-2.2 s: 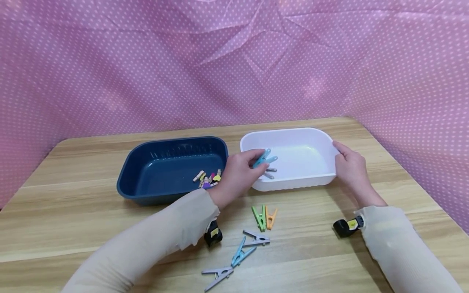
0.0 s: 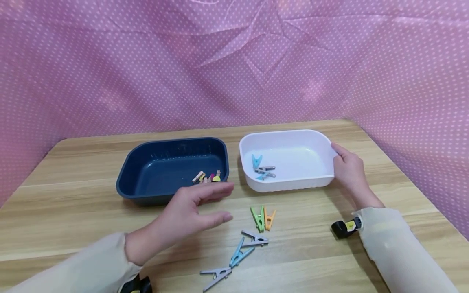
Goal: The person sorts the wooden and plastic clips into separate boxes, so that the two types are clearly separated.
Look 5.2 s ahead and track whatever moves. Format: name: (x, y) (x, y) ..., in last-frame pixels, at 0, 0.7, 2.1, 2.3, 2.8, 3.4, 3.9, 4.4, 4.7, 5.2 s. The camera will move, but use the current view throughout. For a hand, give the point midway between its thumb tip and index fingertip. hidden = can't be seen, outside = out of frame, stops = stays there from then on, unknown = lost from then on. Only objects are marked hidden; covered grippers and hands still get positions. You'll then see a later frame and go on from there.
gray plastic clothespin: (218, 276) (218, 276) (213, 253) (212, 251) (212, 242) (216, 216) (224, 199) (235, 176) (239, 169) (247, 161)
left hand: (231, 199) (225, 246) (219, 252) (217, 249) (218, 235) (221, 209) (227, 191) (237, 169) (239, 163) (247, 157)

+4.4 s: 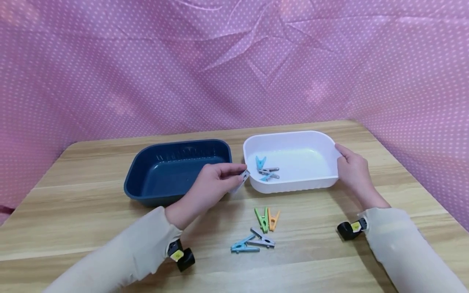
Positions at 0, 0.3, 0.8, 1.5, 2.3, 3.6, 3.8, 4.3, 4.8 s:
gray plastic clothespin: (241, 179) (245, 173) (253, 164) (263, 160) (266, 172) stops
left hand: (242, 172) (245, 166) (252, 160) (261, 153) (259, 156) (250, 193) (249, 201) (245, 222) (242, 232)

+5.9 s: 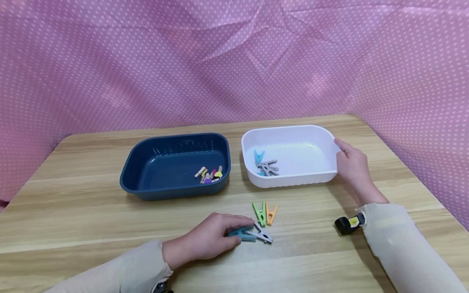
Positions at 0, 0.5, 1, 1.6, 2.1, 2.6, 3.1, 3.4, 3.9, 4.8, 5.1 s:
light blue plastic clothespin: (242, 234) (244, 232) (246, 229) (247, 221) (250, 209) (253, 199) (257, 187) (257, 181) (260, 169) (260, 163) (261, 161)
left hand: (246, 229) (246, 227) (246, 225) (246, 218) (246, 206) (246, 198) (251, 187) (252, 181) (254, 170) (257, 159) (259, 158)

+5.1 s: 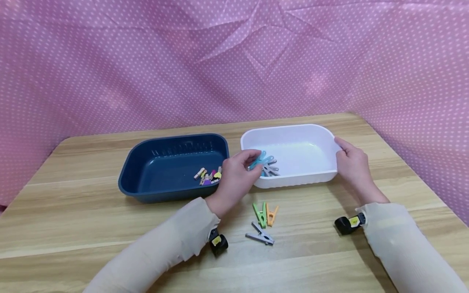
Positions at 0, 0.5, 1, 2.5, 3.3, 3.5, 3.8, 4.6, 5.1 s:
light blue plastic clothespin: (260, 162) (262, 157) (262, 171) stops
left hand: (258, 158) (260, 154) (260, 151) (269, 184) (266, 201) (263, 206) (261, 215) (259, 228) (257, 229)

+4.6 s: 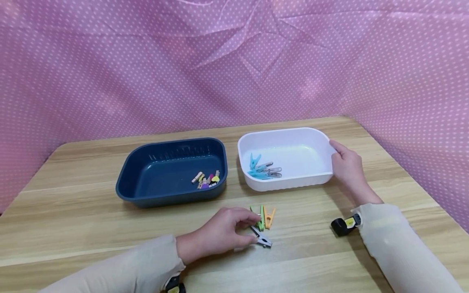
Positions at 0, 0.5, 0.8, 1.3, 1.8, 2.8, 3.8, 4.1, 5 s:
gray plastic clothespin: (260, 239) (260, 238) (261, 238) (261, 239) (261, 237) (261, 229) (262, 212) (263, 203) (264, 170)
left hand: (257, 230) (255, 231) (255, 233) (256, 238) (256, 238) (256, 230) (257, 213) (259, 205) (260, 171)

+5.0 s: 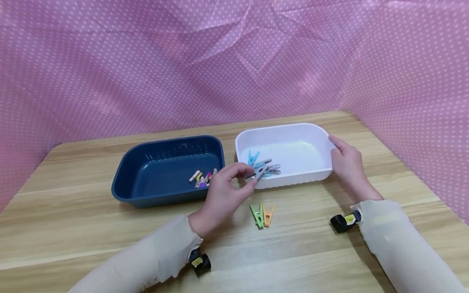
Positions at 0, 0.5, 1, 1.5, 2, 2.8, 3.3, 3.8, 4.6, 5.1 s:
gray plastic clothespin: (258, 173) (261, 159) (264, 170) stops
left hand: (252, 176) (255, 159) (260, 155) (259, 159) (262, 165) (269, 193) (271, 210) (268, 215) stops

